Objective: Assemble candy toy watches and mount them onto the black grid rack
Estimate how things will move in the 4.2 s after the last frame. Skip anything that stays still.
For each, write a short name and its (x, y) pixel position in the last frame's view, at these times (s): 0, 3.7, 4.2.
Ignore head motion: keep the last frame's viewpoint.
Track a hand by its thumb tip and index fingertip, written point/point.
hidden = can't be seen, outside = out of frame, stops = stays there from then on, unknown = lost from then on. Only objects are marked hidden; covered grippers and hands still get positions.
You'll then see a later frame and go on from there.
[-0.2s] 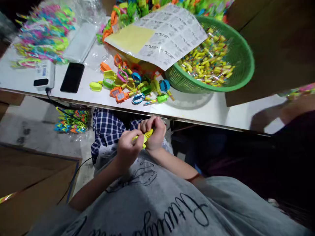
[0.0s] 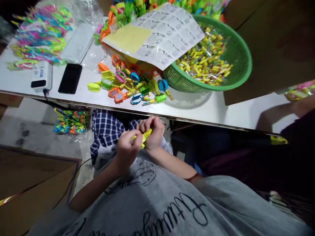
green toy watch: hidden (131, 79) (121, 103)
yellow candy tube: hidden (158, 52) (151, 89)
left hand: (139, 135)/(142, 140) (114, 73)/(138, 82) (124, 94)/(127, 95)
right hand: (156, 114)/(148, 130) (151, 53)/(154, 65) (147, 92)/(145, 82)

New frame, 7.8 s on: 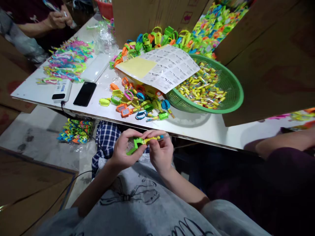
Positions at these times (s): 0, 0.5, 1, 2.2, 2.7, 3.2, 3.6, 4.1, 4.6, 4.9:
green toy watch: hidden hidden hidden hidden hidden hidden (156, 82) (126, 130) (135, 140) (138, 141)
yellow candy tube: hidden hidden hidden (220, 48) (211, 58) (198, 74) (182, 94) (152, 134) (156, 136) (154, 138)
left hand: (144, 146)/(140, 135) (140, 142)/(138, 137) (131, 130)/(126, 118) (122, 122)/(124, 120) unknown
right hand: (152, 139)/(150, 137) (147, 138)/(146, 136) (159, 117)/(156, 115) (215, 53)/(218, 49) unknown

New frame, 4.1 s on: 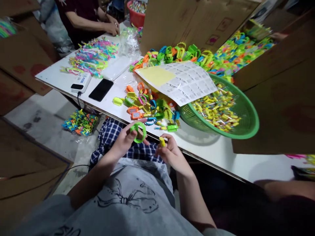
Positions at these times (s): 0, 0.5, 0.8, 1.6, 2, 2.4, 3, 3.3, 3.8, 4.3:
green toy watch: (138, 132) (145, 144) (147, 145) (146, 148) (146, 149) (144, 149) (141, 140) (174, 114) hidden hidden
yellow candy tube: (162, 142) (167, 145) (165, 147) (168, 150) (167, 151) (166, 151) (160, 140) (187, 120) hidden hidden
left hand: (135, 131)/(145, 123) (155, 150)/(150, 142) (155, 151)/(153, 144) (158, 155)/(154, 147) (157, 155)/(154, 147) (153, 153)/(151, 146) (149, 143)/(147, 136) (142, 135)/(143, 125) (143, 138)/(147, 133) (140, 133)/(144, 130)
right hand: (162, 146)/(159, 138) (167, 145)/(167, 143) (166, 146)/(164, 144) (167, 153)/(167, 148) (164, 155)/(166, 150) (161, 153)/(168, 149) (156, 143)/(161, 138) (178, 118)/(182, 117) (235, 110)/(230, 103) unknown

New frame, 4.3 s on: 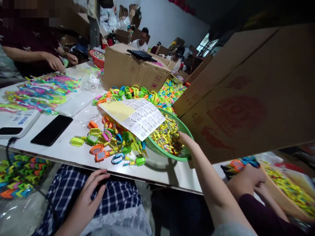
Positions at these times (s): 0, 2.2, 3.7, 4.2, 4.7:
orange toy watch: hidden hidden hidden (100, 188) (94, 196)
yellow candy tube: hidden (167, 99) hidden (129, 182) (113, 198)
left hand: (103, 183)/(108, 176) (76, 170)/(80, 170) unknown

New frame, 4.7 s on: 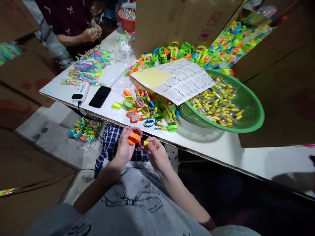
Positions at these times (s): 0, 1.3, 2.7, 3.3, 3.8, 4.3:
orange toy watch: (134, 138) (135, 146) (139, 148) (141, 147) (143, 155) (142, 159)
yellow candy tube: (149, 144) (147, 143) (155, 145) (157, 144) (161, 153) (163, 158)
left hand: (131, 129)/(133, 134) (144, 150)/(139, 144) (147, 155)/(143, 144) (152, 153)/(147, 145) (153, 160)/(148, 150) (149, 161)/(150, 153)
right hand: (146, 143)/(146, 141) (145, 145)/(144, 142) (149, 147)/(149, 143) (148, 146)/(152, 145) (152, 155)/(158, 152) (157, 165)/(157, 155)

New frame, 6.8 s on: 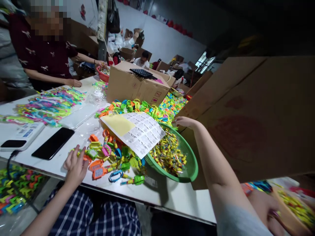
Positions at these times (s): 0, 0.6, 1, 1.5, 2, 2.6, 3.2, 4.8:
yellow toy watch: hidden hidden hidden (106, 179) (95, 213) (101, 199) (98, 204) hidden
yellow candy tube: hidden hidden hidden (124, 187) (115, 200) (122, 189) (121, 197) hidden
left hand: (87, 159)/(85, 148) (86, 162)/(84, 148) (86, 161)/(86, 148) (102, 161)/(119, 160) (99, 204)/(103, 192) (113, 205)/(107, 193) (110, 206)/(106, 196) (80, 160)/(78, 149)

